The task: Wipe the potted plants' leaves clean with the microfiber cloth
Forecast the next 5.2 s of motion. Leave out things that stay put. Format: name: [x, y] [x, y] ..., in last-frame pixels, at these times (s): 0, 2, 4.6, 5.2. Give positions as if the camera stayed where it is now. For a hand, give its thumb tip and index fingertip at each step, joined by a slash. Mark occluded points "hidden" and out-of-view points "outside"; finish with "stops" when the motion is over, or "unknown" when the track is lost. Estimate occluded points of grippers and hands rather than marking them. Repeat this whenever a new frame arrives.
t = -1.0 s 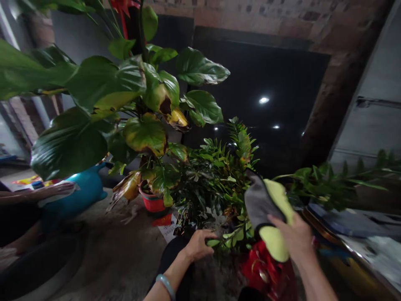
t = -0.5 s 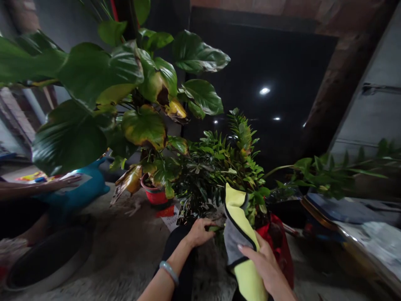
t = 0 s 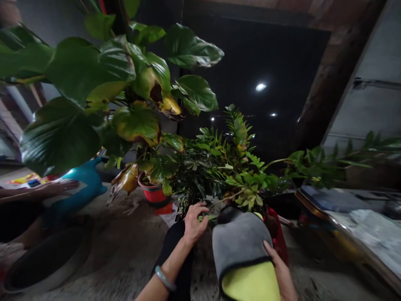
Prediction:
gray and yellow microfiber cloth: [244, 254] [271, 207] hidden [295, 188]
left hand: [207, 219]/[212, 213] [200, 219]/[209, 218] [214, 229]/[216, 226] [213, 224]/[214, 226]
right hand: [262, 241]/[250, 234] [281, 210]/[279, 207] unknown

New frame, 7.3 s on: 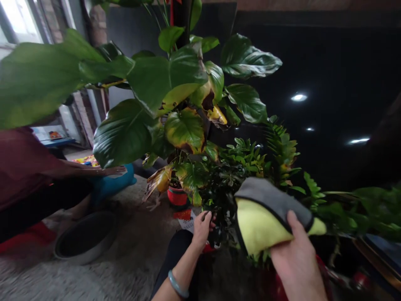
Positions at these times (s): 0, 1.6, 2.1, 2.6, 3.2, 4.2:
gray and yellow microfiber cloth: [271, 215] [266, 219] [227, 230] [246, 239] [278, 228] [227, 257]
left hand: [214, 210]/[213, 218] [217, 220]/[212, 223] unknown
right hand: [282, 208]/[277, 204] [265, 219]/[273, 212] [231, 223]/[233, 216] [258, 226]/[256, 220] [272, 231]/[282, 224] [237, 235]/[235, 234]

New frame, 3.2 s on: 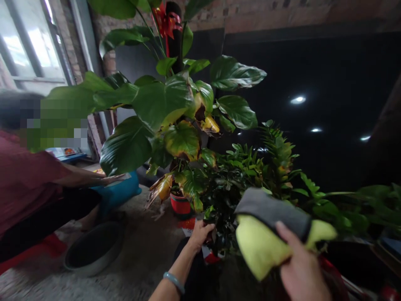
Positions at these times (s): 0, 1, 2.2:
gray and yellow microfiber cloth: [273, 231] [225, 262] [258, 225]
right hand: [266, 233]/[278, 226] [234, 239]/[234, 239] [266, 215]/[269, 210]

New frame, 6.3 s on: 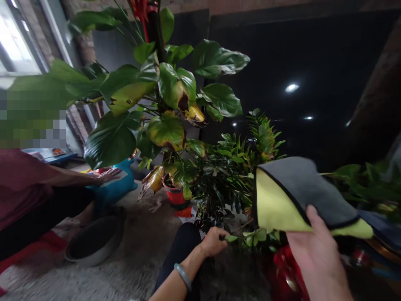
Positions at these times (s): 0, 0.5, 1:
gray and yellow microfiber cloth: [300, 198] [281, 194] [266, 216]
right hand: [306, 203]/[296, 197] [283, 199]/[277, 192] [280, 215]/[276, 210]

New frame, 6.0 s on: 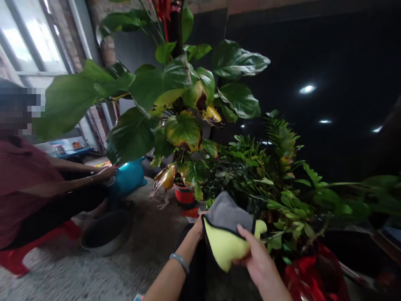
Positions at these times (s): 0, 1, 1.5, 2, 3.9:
gray and yellow microfiber cloth: [229, 229] [262, 189] [245, 166] [265, 183] [276, 175]
right hand: [240, 219]/[239, 224] [257, 202]/[255, 204] [246, 183]/[243, 183] [275, 187]/[280, 181] [271, 194]/[268, 190]

